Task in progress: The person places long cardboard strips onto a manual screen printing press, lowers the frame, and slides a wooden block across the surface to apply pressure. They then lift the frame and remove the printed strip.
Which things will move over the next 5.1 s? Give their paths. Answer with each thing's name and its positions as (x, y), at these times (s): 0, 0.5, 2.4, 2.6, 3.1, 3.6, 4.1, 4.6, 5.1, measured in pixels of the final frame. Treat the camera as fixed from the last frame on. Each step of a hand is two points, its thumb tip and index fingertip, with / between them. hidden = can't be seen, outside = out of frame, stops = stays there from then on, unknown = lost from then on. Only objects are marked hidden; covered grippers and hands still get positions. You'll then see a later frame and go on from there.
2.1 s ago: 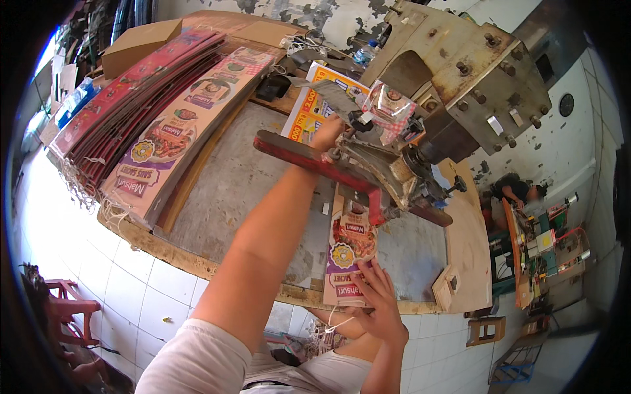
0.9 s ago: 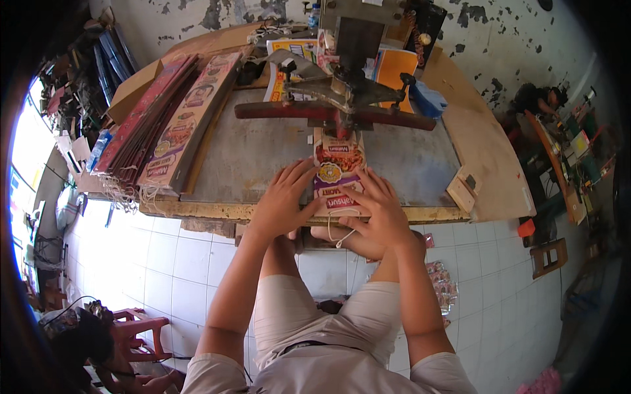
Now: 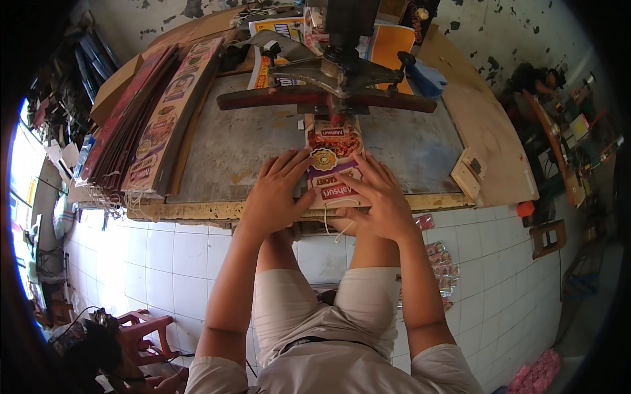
wooden block: (469, 172) (469, 172) (467, 170) (468, 169) (375, 170) (357, 171) stops
small clear plastic piece: hidden hidden hidden hidden hidden hidden (430, 171) (427, 166) (358, 123)
right hand: (337, 216)/(338, 177) (336, 218)/(338, 178) (461, 184)/(474, 170) (462, 189)/(472, 173) (382, 204)/(379, 183) (418, 181)/(423, 164) (429, 172)/(431, 162) (436, 159)/(435, 152) (365, 150)/(356, 140)

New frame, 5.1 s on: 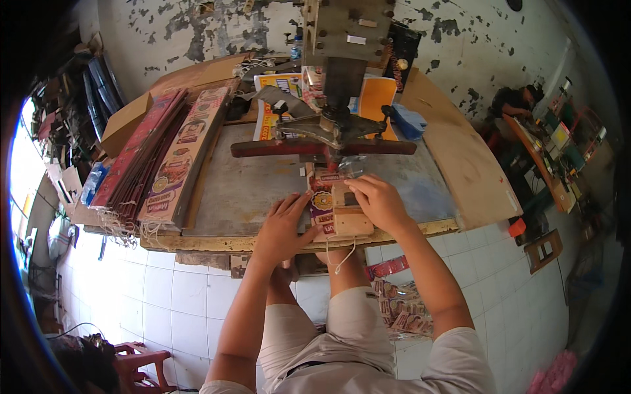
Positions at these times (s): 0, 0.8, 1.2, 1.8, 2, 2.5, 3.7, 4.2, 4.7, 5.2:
wooden block: (351, 210) (349, 210) (348, 211) (348, 207) (348, 207) (350, 229) (326, 185) stops
right hand: (356, 191)/(348, 183) (349, 200)/(343, 183) (349, 201)/(343, 185) (346, 235)/(344, 216) (346, 240)/(345, 221) (359, 268)/(354, 247) (329, 203)/(326, 187) (334, 202)/(331, 187) (354, 189)/(352, 179) (351, 191)/(348, 179)

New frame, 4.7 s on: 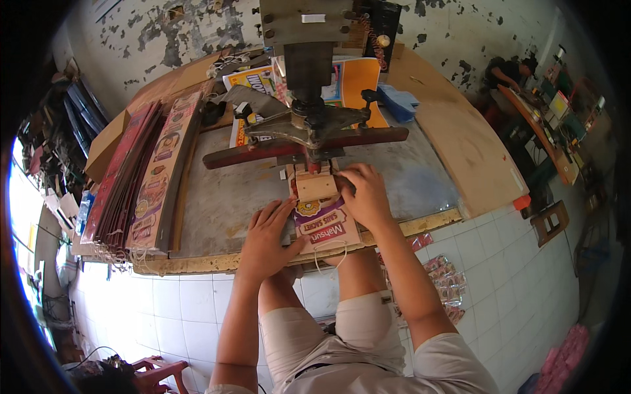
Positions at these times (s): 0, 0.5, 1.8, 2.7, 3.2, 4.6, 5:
wooden block: (317, 185) (317, 185) (316, 188) (475, 184) stops
right hand: (346, 185)/(343, 175) (343, 188)/(338, 174) (330, 208)/(328, 187) (462, 200)/(470, 191) (400, 239)/(401, 216) (395, 239)/(399, 220) (328, 247)/(331, 216)

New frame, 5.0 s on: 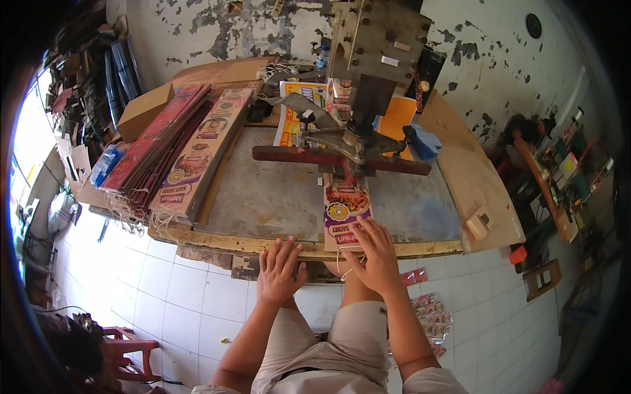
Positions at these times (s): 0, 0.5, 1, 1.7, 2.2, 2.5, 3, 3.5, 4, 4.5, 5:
long printed Mahsuri cardboard strip: (346, 189) (345, 175) (365, 182) (507, 298) (422, 339) (422, 339) hidden hidden hidden hidden hidden
long printed Mahsuri cardboard strip: (202, 145) (202, 145) (202, 145) (202, 145) (202, 145) (202, 145) (202, 145) (202, 146) (202, 145) (190, 133) (213, 211)
left hand: (300, 264)/(297, 246) (303, 264)/(300, 243) (303, 263)/(301, 243) (301, 262)/(298, 245) (292, 261)/(285, 244) (293, 262)/(287, 244) (219, 237)/(217, 221) (175, 217)/(173, 204) (177, 217)/(174, 203) (151, 180)/(151, 175) (264, 313)/(265, 310)
right hand: (346, 253)/(354, 226) (343, 253)/(352, 225) (403, 261)/(391, 240) unknown

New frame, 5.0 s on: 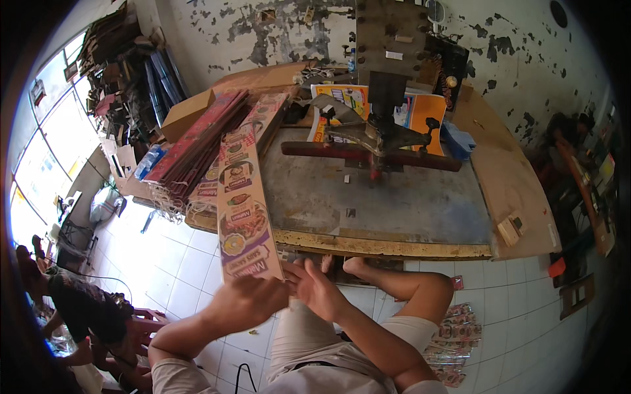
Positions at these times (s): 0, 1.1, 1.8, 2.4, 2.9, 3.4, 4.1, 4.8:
long printed Mahsuri cardboard strip: (240, 200) (440, 289) (375, 263) (374, 270) stops
left hand: (275, 296)/(276, 293) outside (354, 234)/(357, 208) (355, 242)/(356, 213) stops
right hand: (302, 261)/(276, 262) (471, 363)/(475, 334) (397, 364)/(406, 333) (396, 227)/(400, 208) (393, 228)/(397, 209) (393, 228)/(398, 209) (393, 229)/(399, 209) (508, 234)/(513, 221)

